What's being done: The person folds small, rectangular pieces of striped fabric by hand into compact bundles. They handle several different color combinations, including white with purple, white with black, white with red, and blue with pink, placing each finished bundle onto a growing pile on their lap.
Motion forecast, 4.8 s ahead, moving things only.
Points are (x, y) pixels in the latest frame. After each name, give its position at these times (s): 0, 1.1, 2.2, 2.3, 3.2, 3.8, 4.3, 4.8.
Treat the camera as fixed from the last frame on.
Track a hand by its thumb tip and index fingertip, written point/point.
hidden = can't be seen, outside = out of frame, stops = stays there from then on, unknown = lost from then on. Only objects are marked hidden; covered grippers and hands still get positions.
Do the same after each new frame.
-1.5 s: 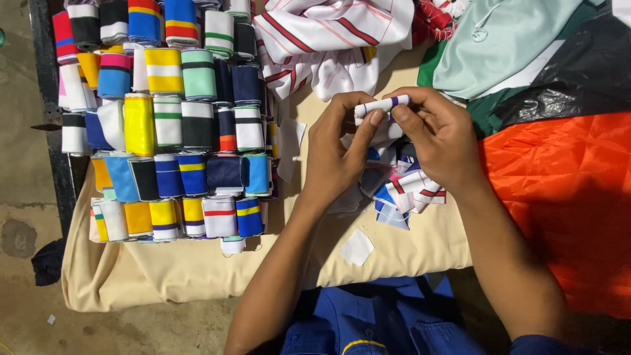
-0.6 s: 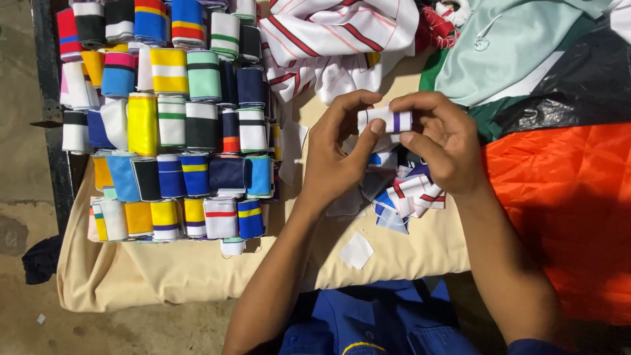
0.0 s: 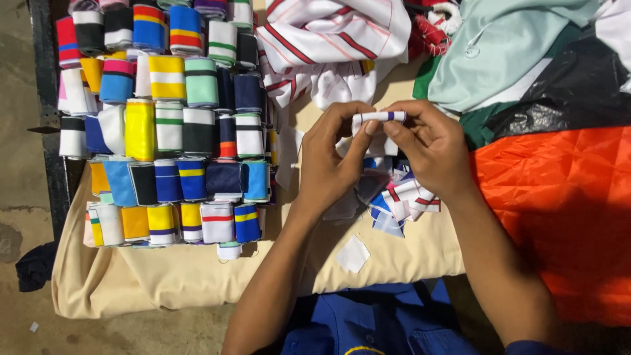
left hand: (376, 119)/(374, 108) (370, 121)/(368, 103) (370, 119)/(367, 105) (368, 120)/(366, 105) (369, 127)/(369, 91) (371, 121)/(368, 101) (373, 123)/(372, 101) (373, 123)/(361, 94)
right hand: (391, 122)/(386, 109) (393, 118)/(383, 102) (393, 120)/(391, 105) (394, 120)/(389, 103) (404, 125)/(396, 104) (398, 120)/(390, 107) (398, 120)/(393, 104) (389, 125)/(392, 98)

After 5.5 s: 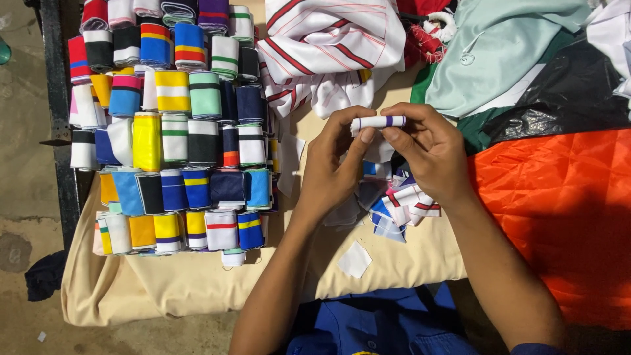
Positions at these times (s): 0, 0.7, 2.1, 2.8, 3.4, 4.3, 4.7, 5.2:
white fabric strip with purple stripe: (378, 123) (375, 126) (366, 134) (371, 136) (200, 209) (190, 238) (191, 231) (191, 231)
white fabric strip with black band: hidden hidden hidden hidden hidden (264, 227) (302, 215) (340, 202)
left hand: (368, 131)/(370, 112) (369, 134)/(368, 115) (375, 137)/(352, 96) (361, 151)/(360, 140) (187, 284)/(176, 275) (168, 263)/(163, 254) (188, 280)/(180, 267) (335, 218)/(320, 183)
right hand: (390, 127)/(387, 108) (386, 130)/(384, 110) (383, 132)/(382, 106) (385, 137)/(395, 107) (191, 209)/(181, 188) (168, 234)/(171, 235) (208, 216)/(204, 211) (364, 189)/(362, 183)

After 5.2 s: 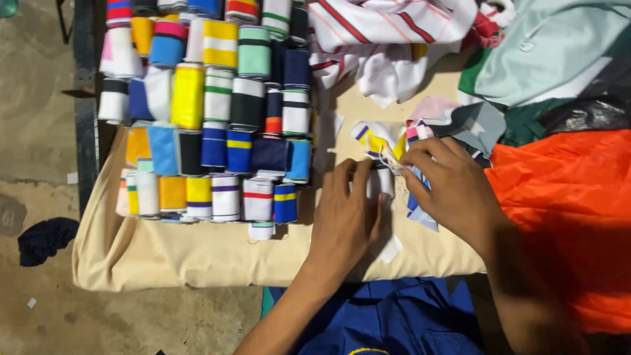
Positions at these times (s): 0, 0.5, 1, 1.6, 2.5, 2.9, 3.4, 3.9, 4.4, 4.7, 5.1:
white fabric strip with black band: (381, 181) (390, 172) (450, 110) (497, 107) (447, 106) (442, 119) (444, 115) (434, 115) (439, 108) (437, 105) (445, 113)
left hand: (379, 196)/(369, 158) (390, 179)/(384, 160) (439, 133)/(424, 127) (493, 167)/(474, 91) (465, 115)/(452, 99) (446, 110)/(442, 103) (442, 105)/(439, 102) (430, 104)/(431, 91) (435, 108)/(434, 96) (427, 109)/(435, 94) (420, 106)/(440, 97)
right hand: (406, 171)/(405, 164) (402, 190)/(399, 161) (478, 124)/(485, 113) (550, 128)/(573, 114) (462, 104)/(462, 80) (464, 110)/(451, 84) (448, 115)/(444, 97) (448, 106)/(442, 100) (452, 108)/(451, 98) (454, 115)/(452, 101) (475, 115)/(463, 105)

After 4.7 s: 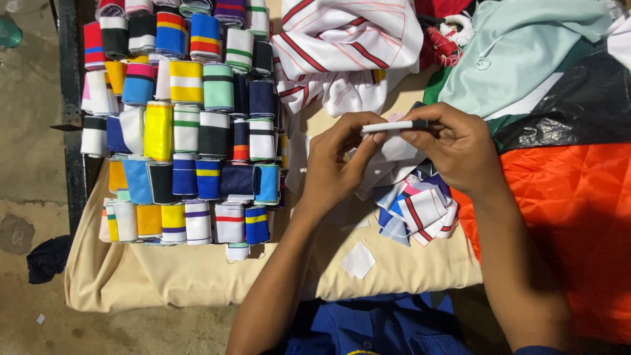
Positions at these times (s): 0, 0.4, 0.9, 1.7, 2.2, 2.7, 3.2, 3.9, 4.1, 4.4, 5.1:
left hand: (379, 133)/(384, 120) (365, 134)/(385, 124) (386, 139)/(371, 105) (376, 144)/(376, 126) (382, 139)/(379, 122) (366, 138)/(381, 126) (383, 132)/(378, 105) (380, 135)/(380, 121) (376, 133)/(381, 118) (373, 138)/(384, 123) (388, 138)/(380, 112)
right hand: (411, 135)/(408, 122) (427, 136)/(416, 127) (403, 133)/(404, 117) (431, 144)/(408, 116) (407, 132)/(409, 115) (414, 128)/(410, 115) (398, 135)/(399, 107) (402, 128)/(399, 118) (398, 133)/(397, 117) (411, 135)/(404, 121) (404, 130)/(407, 114)

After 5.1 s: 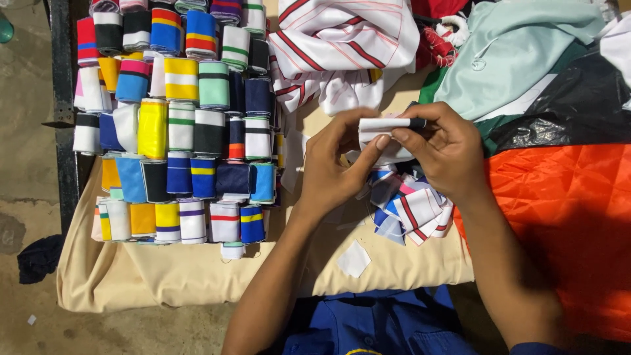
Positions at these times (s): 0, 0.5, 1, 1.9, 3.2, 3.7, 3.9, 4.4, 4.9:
white fabric strip with black band: (390, 126) (393, 139) (386, 130) (396, 127) (386, 134) stops
left hand: (384, 138)/(377, 111) (371, 140)/(383, 129) (388, 140)/(384, 121) (371, 138)/(379, 127) (381, 139)/(378, 111) (373, 130)/(374, 115) (371, 130)/(372, 115) (372, 134)/(376, 118) (367, 140)/(377, 123)
right hand: (401, 130)/(403, 114) (411, 135)/(412, 124) (396, 134)/(398, 107) (411, 127)/(414, 115) (409, 137)/(403, 118) (398, 130)/(396, 115) (396, 134)/(396, 116) (404, 133)/(405, 120) (415, 132)/(407, 124)

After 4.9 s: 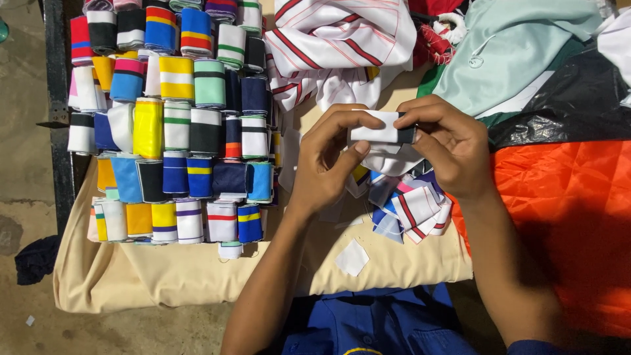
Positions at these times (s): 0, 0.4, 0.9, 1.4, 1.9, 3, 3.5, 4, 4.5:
left hand: (365, 139)/(374, 121) (370, 130)/(356, 96) (367, 130)/(368, 113) (375, 140)/(368, 111) (378, 132)/(368, 96) (361, 132)/(370, 104) (376, 133)/(371, 102) (385, 140)/(382, 121) (381, 140)/(374, 110)
right hand: (413, 130)/(405, 123) (396, 130)/(400, 96) (394, 130)/(393, 116) (397, 137)/(401, 121) (396, 135)/(403, 96) (402, 129)/(400, 118) (400, 140)/(393, 107) (397, 132)/(410, 116) (393, 133)/(398, 118)

